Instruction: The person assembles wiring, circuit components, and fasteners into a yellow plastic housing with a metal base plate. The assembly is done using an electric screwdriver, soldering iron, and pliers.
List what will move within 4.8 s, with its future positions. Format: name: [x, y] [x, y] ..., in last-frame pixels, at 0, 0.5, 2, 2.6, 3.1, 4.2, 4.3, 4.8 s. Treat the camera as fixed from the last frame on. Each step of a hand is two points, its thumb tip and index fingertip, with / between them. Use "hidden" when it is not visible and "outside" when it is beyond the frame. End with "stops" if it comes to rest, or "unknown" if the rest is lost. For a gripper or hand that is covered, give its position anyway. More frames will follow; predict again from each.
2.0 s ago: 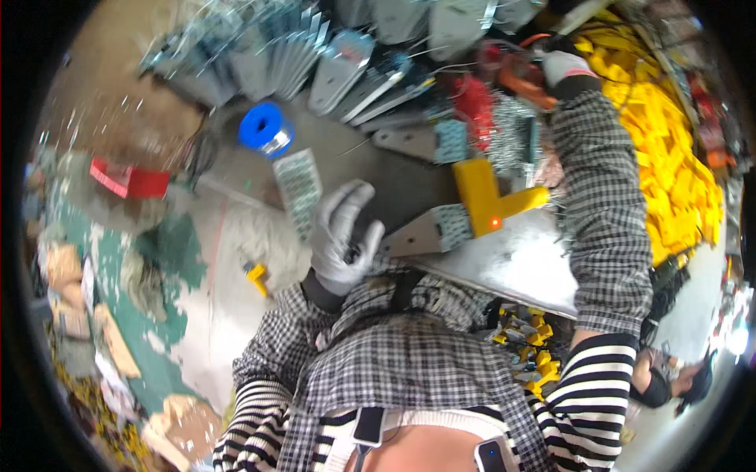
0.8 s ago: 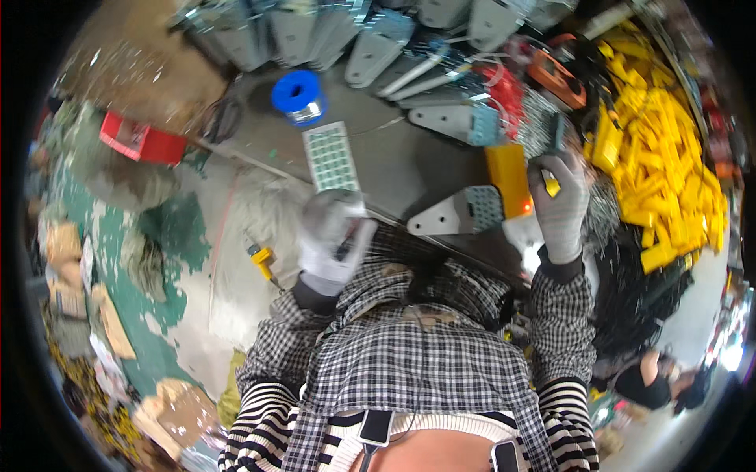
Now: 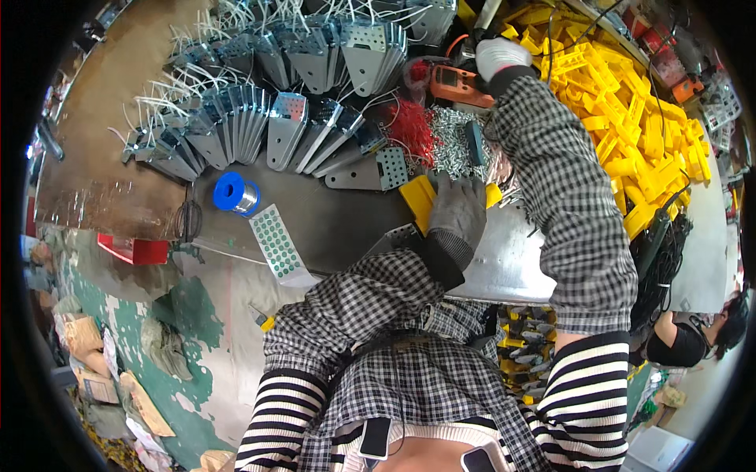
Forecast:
assembled yellow tool with metal plate: [423, 212] [231, 331] hidden hidden hidden hidden hidden hidden
grey perforated metal base plate: [369, 172] [369, 172] [350, 152] [432, 257] [402, 244] [446, 257] [458, 255] [463, 252]
left hand: [468, 207]/[469, 183] [261, 355]/[264, 338] [325, 182]/[333, 150] [412, 267]/[411, 230] [448, 253]/[445, 245] [455, 267]/[461, 225] [460, 268]/[468, 221] [507, 128]/[524, 111]
right hand: [487, 46]/[492, 48] [322, 272]/[322, 258] [380, 178]/[389, 145] [502, 116]/[506, 115] [516, 232]/[514, 231] [550, 252]/[551, 238] [556, 252]/[554, 241] [541, 257]/[539, 237]

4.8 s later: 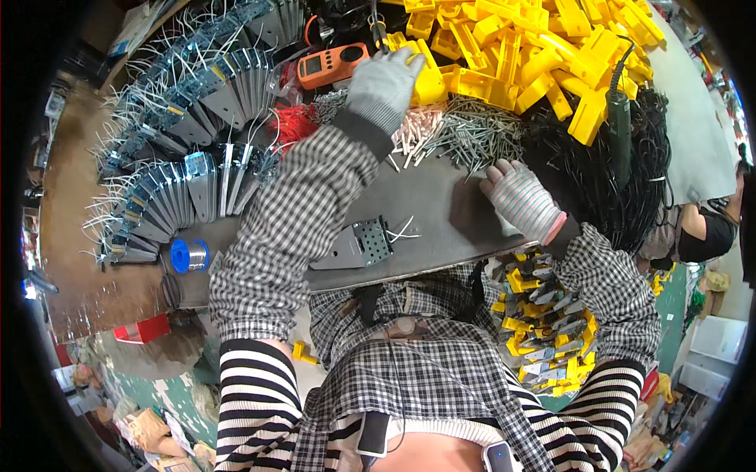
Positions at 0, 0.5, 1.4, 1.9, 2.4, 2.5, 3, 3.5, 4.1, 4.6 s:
grey perforated metal base plate: [353, 245] [353, 245] [353, 245] [353, 245] [353, 245] [353, 245] [353, 245] [359, 250] [356, 249] [327, 250]
yellow plastic housing: [425, 74] [456, 103] [400, 187] [375, 169] [375, 165] [367, 173] [387, 201] [398, 216] [390, 218] [405, 219]
left hand: [404, 85]/[417, 58] [449, 123]/[435, 82] [396, 228]/[392, 204] [379, 208]/[363, 182] [375, 206]/[367, 181] [370, 202]/[358, 171] [360, 207]/[345, 142] [394, 258]/[375, 216] [394, 261]/[370, 215] [401, 246]/[418, 198]
right hand: [502, 204]/[491, 184] [486, 101]/[487, 96] [446, 161]/[442, 151] [424, 156]/[423, 145] [385, 172]/[401, 165] [402, 168]/[413, 151] [445, 210]/[423, 193] [440, 238]/[424, 206] [433, 242]/[417, 212] [436, 239]/[423, 214]

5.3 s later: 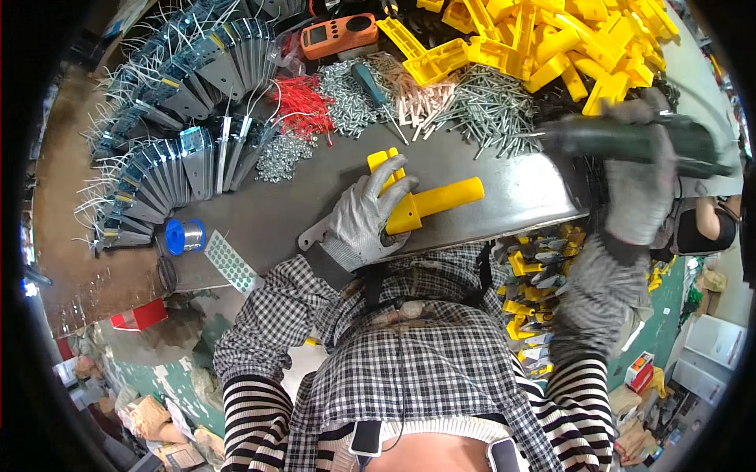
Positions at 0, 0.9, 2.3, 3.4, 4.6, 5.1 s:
grey perforated metal base plate: [321, 232] [318, 232] [368, 226] stops
dark green electric screwdriver: [626, 142] [519, 160] [515, 163] stops
left hand: [401, 231]/[412, 181] [409, 227]/[409, 168] [369, 211]/[368, 201] stops
right hand: [663, 129]/[644, 92] [548, 131]/[527, 127] [546, 134]/[527, 126] [552, 137]/[528, 129] [551, 138]/[525, 130] [554, 143]/[530, 135]

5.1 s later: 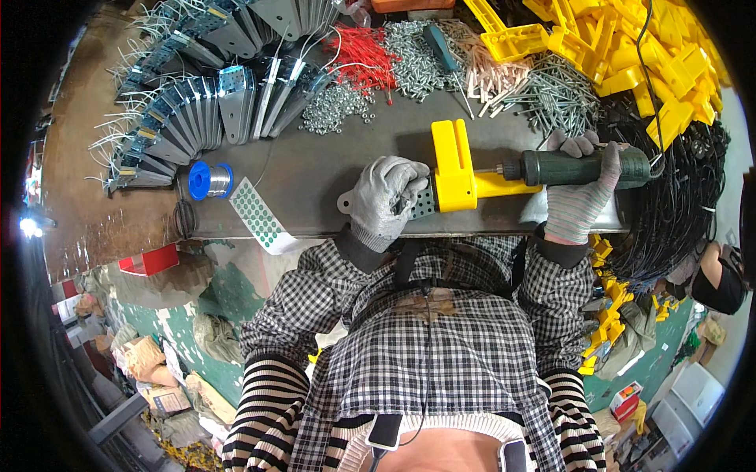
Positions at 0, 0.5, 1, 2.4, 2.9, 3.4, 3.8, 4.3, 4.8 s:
grey perforated metal base plate: [418, 201] [419, 200] [420, 201] [411, 200] [392, 191] [392, 191] [392, 191] [389, 188] [391, 183]
dark green electric screwdriver: [575, 168] [574, 169] [575, 168] [577, 164] [597, 194] [580, 196] [574, 194] stops
left hand: [415, 181]/[420, 170] [414, 183]/[420, 171] [422, 190]/[421, 169] [440, 210]/[423, 172] [371, 111]/[369, 109] [415, 204]/[412, 198] [420, 203]/[417, 196] [419, 203]/[418, 196] [436, 210]/[424, 196]
right hand: [617, 152]/[592, 138] [616, 151]/[589, 136] [618, 151]/[591, 137] [610, 146]/[591, 129] [634, 176]/[610, 151] [617, 178]/[602, 164] [612, 175]/[613, 167] [614, 177]/[603, 169] [615, 176]/[597, 167]

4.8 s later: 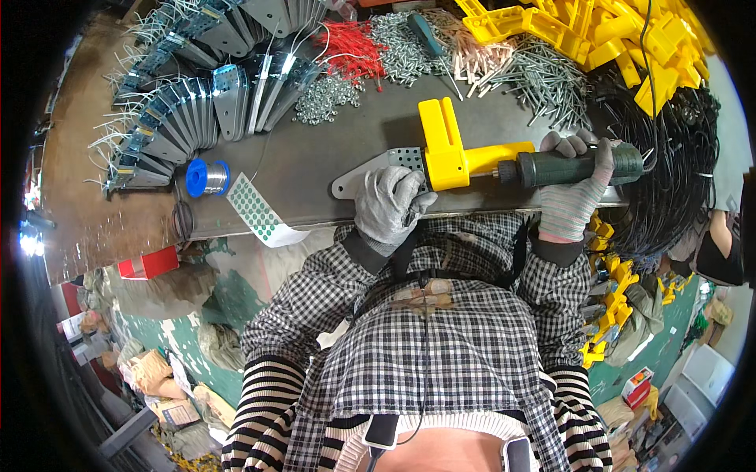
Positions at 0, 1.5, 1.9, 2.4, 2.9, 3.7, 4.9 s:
grey perforated metal base plate: [383, 164] [394, 183] [362, 178] [397, 156] [401, 158] [365, 158] [365, 158]
yellow plastic housing: [449, 151] [437, 176] [441, 165] [468, 156] [458, 163] [493, 167] [493, 167]
dark green electric screwdriver: [571, 166] [704, 139] stops
black power cord: hidden hidden hidden hidden [718, 212] [650, 133] [606, 130]
left hand: [433, 196]/[419, 181] [416, 160]/[414, 151] [421, 221]/[417, 174] [402, 205]/[383, 137] [384, 199]/[375, 135] [605, 281]/[616, 252] [466, 92]/[467, 83]
right hand: [610, 145]/[592, 140] [509, 174]/[512, 144] [502, 117]/[503, 104] [587, 90]/[590, 79] [728, 181]/[730, 180] [639, 117]/[625, 114] [537, 168]/[532, 158]

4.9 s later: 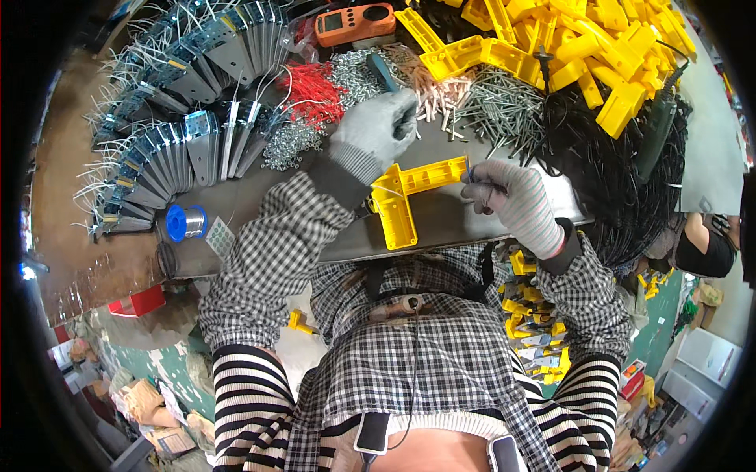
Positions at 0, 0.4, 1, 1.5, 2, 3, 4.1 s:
black power cord: [537, 147] [529, 152] [527, 156] [525, 156] [522, 157] [542, 130] [522, 146]
small white insulating sleeve: hidden [404, 149] [399, 168] [395, 183] [403, 195] [483, 123] [446, 157]
left hand: [403, 128]/[405, 119] [396, 152]/[403, 143] [418, 171]/[430, 167] [404, 189]/[410, 175] [405, 198]/[412, 187] [446, 115]/[455, 103] [382, 159]/[391, 156]
right hand: [470, 191]/[466, 182] [451, 190]/[448, 182] [450, 199]/[442, 198] [441, 194]/[442, 195] [434, 206]/[433, 203] [473, 152]/[468, 154] [426, 180]/[433, 179]

